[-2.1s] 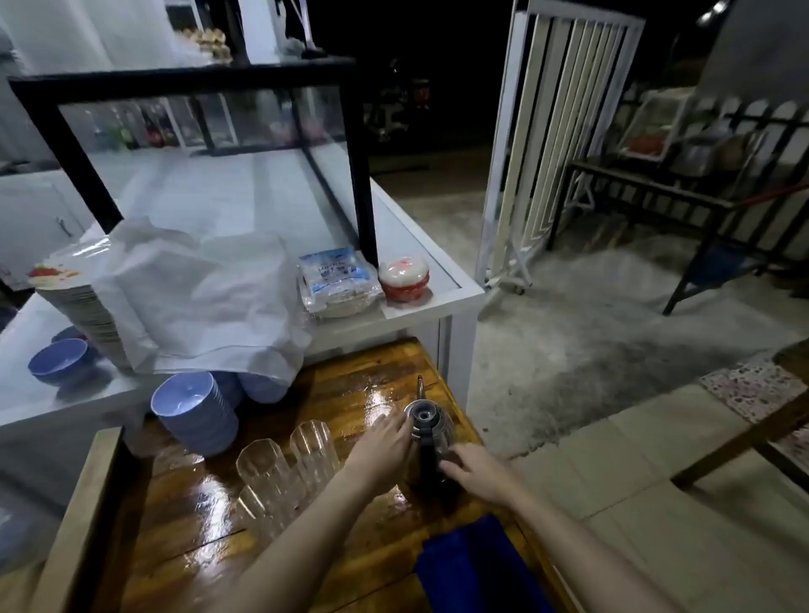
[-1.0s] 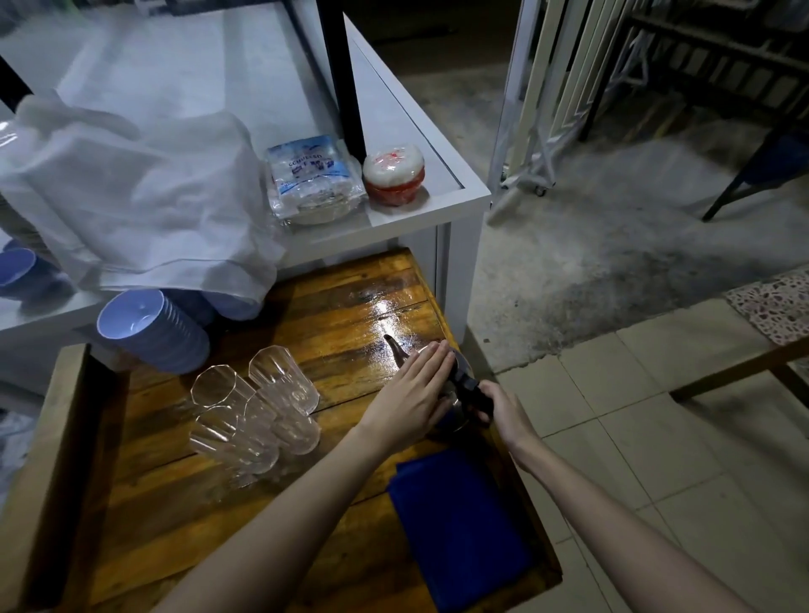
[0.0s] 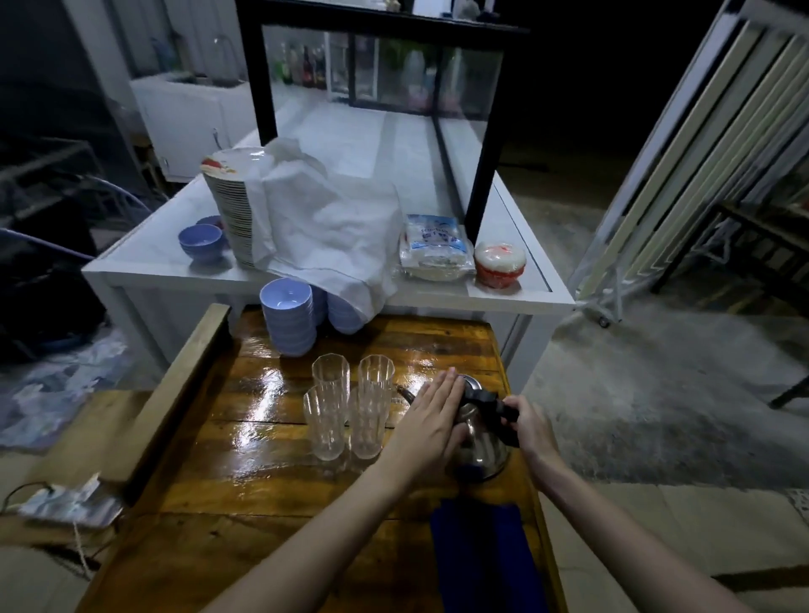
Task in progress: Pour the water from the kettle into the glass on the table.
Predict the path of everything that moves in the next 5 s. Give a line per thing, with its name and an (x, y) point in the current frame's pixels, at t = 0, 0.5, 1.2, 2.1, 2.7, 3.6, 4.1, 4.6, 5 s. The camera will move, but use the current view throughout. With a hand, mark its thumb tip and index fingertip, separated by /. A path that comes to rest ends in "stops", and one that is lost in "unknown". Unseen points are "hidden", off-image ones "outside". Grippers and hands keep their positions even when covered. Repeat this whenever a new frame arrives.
steel kettle with black handle: (477, 432) (471, 418) (477, 413) (475, 409) (478, 405) (480, 400) (474, 417) (438, 414) (418, 406)
left hand: (466, 420)/(459, 373) (451, 404)/(438, 360) (450, 399)/(437, 359) (444, 397)/(430, 355) (448, 392)/(431, 351) (450, 390)/(435, 350) (456, 387)/(455, 348) (411, 393)/(408, 346) (388, 391)/(381, 344)
right hand: (508, 397)/(492, 411) (492, 367)/(479, 390) (493, 359)/(487, 386) (484, 351)/(483, 380) (487, 347)/(490, 376) (490, 344)/(490, 373) (514, 365)/(498, 384) (473, 352)/(460, 374) (443, 339)/(438, 367)

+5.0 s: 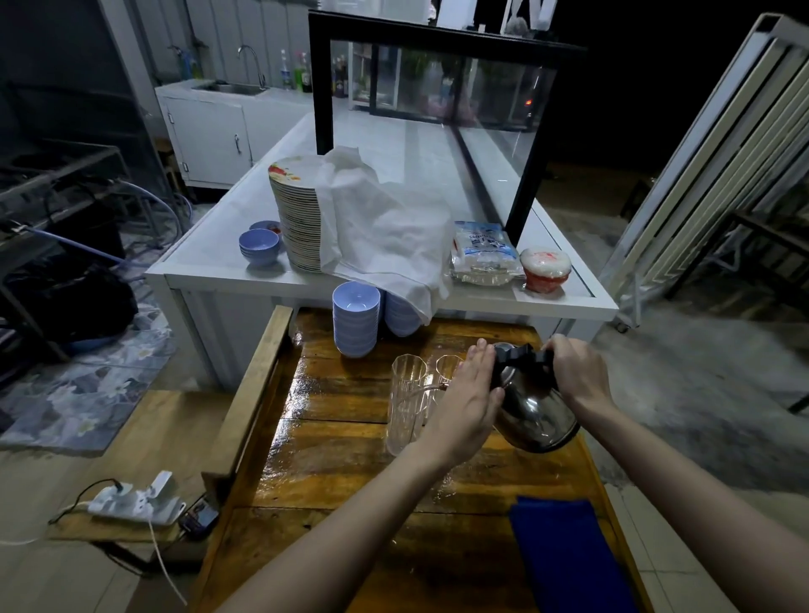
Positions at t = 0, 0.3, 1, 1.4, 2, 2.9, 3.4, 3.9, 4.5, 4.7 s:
steel kettle with black handle: (532, 402) (532, 396) (534, 387) (533, 384) (530, 377) (527, 374) (540, 397) (553, 350) (551, 338) (550, 335)
left hand: (501, 388)/(488, 343) (500, 385)/(485, 342) (497, 382)/(479, 340) (496, 379)/(478, 338) (490, 374)/(472, 334) (489, 368)/(474, 328) (529, 366)/(519, 331) (524, 342)/(504, 311) (519, 335)/(497, 307) (517, 337)/(494, 309)
right hand: (553, 339)/(542, 366) (548, 332)/(544, 362) (539, 323)/(543, 354) (539, 320)/(545, 351) (530, 312)/(540, 344) (534, 312)/(538, 343) (578, 344)/(561, 358) (557, 296)/(557, 320) (546, 283)/(553, 310) (541, 284)/(553, 306)

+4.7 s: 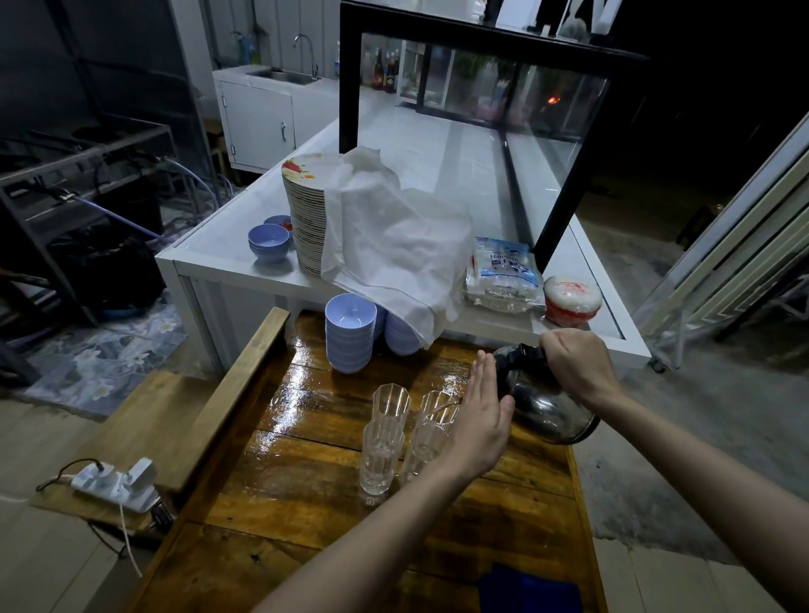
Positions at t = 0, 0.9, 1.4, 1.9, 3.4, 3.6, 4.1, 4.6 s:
steel kettle with black handle: (549, 398) (542, 391) (542, 391) (547, 403) (477, 366) (475, 364) (468, 357) (464, 351)
left hand: (509, 393)/(489, 354) (503, 391)/(478, 350) (505, 393)/(476, 352) (509, 392)/(491, 352) (443, 374)/(413, 339) (440, 373)/(409, 339) (438, 373)/(401, 338) (435, 374)/(397, 340)
right hand: (546, 335)/(557, 364) (531, 327)/(545, 360) (527, 327)/(542, 359) (554, 339)/(559, 373) (455, 311)/(470, 338) (449, 308)/(464, 336) (439, 303)/(456, 329) (431, 301)/(450, 326)

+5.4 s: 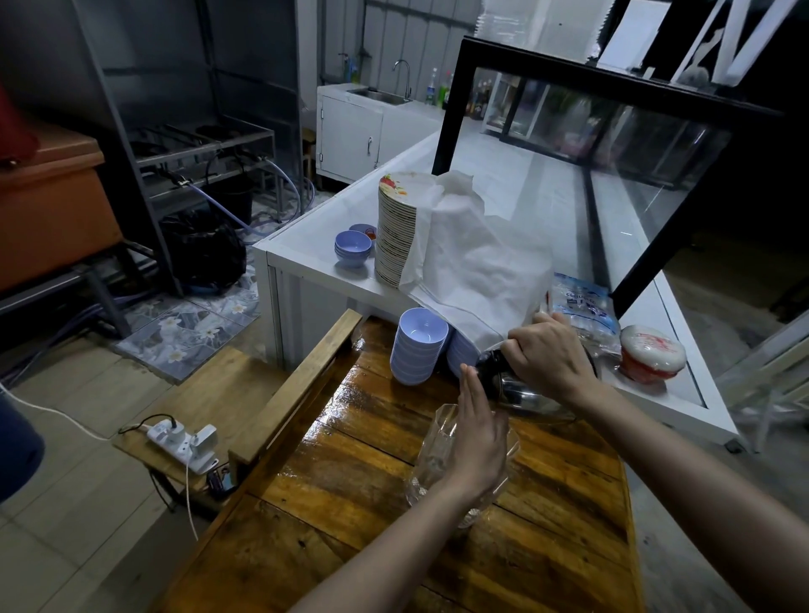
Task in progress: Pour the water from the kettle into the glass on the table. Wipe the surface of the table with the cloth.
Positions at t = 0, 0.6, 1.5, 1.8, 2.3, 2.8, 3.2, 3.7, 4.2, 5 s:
steel kettle with black handle: (531, 386) (582, 447) (595, 531) (595, 531) (592, 524) stops
folded blue cloth: outside outside outside outside outside outside outside outside (330, 585) (299, 481)
left hand: (505, 407)/(467, 365) (576, 427)/(567, 384) (615, 533)/(630, 493) (631, 558)/(641, 513) outside (260, 599)/(255, 541) (257, 565)/(253, 511) (257, 564)/(253, 508) (241, 541)/(252, 504) (245, 535)/(250, 496)
right hand: (510, 336)/(528, 361) (638, 402)/(626, 429) (659, 553)/(639, 556) (658, 558)/(636, 559) outside outside outside/(428, 589) outside/(472, 596) (298, 611)/(326, 552) (273, 499)/(293, 457)

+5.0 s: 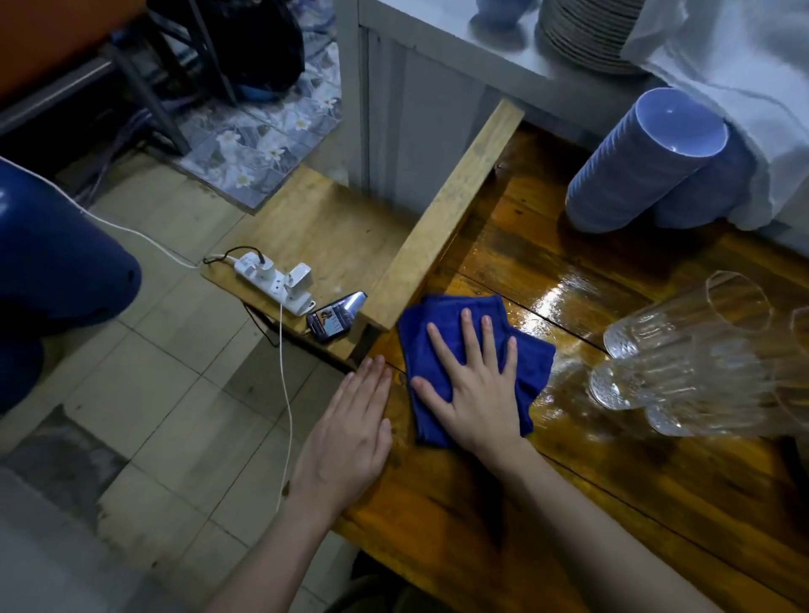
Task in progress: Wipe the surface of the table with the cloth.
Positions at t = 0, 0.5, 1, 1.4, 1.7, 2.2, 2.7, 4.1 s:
folded blue cloth: (470, 368) (470, 316) (502, 440) (572, 559) (587, 573) (519, 477) (491, 331) (517, 538)
left hand: (387, 416)/(385, 367) (388, 414)/(387, 366) (389, 416)/(389, 365) (392, 420)/(387, 370) (413, 408)/(409, 357) (395, 390)/(396, 346) stops
right hand: (418, 376)/(437, 323) (416, 320)/(434, 275) (436, 438)/(454, 379) (502, 557)/(513, 482) (514, 570)/(525, 492) (458, 495)/(474, 426) (440, 333)/(460, 288) (440, 529)/(465, 456)

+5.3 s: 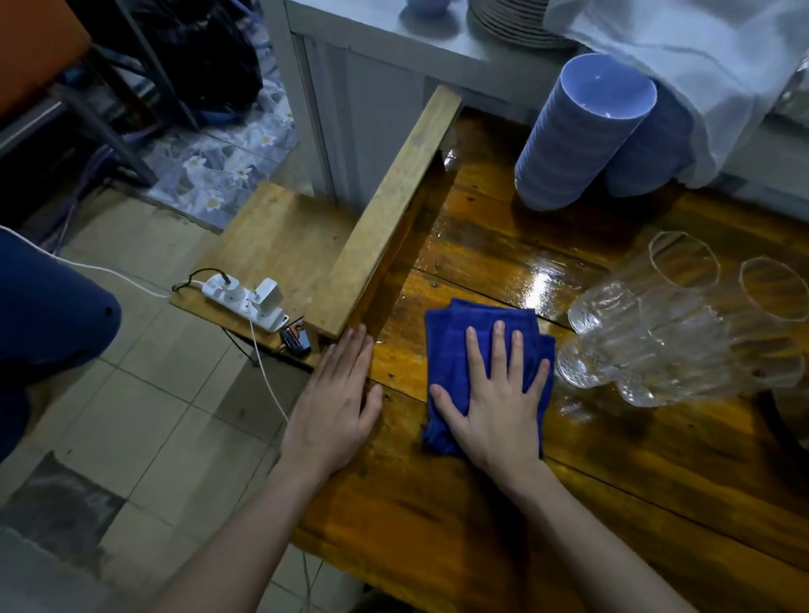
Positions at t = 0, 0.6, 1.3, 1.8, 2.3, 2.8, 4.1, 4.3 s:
folded blue cloth: (487, 378) (454, 255) (445, 394) (498, 505) (504, 441) (459, 331) (443, 478) (457, 500)
left hand: (380, 381)/(368, 333) (380, 380)/(367, 333) (372, 378)/(366, 335) (374, 381)/(365, 338) (372, 379)/(366, 337) (373, 378)/(365, 335) (358, 375)/(365, 335) (361, 376)/(365, 336)
right hand: (437, 377)/(476, 326) (413, 262)/(443, 221) (399, 407)/(428, 347) (463, 530)/(490, 453) (456, 456)/(496, 392) (417, 343)/(447, 290) (406, 510)/(429, 435) (430, 538)/(449, 457)

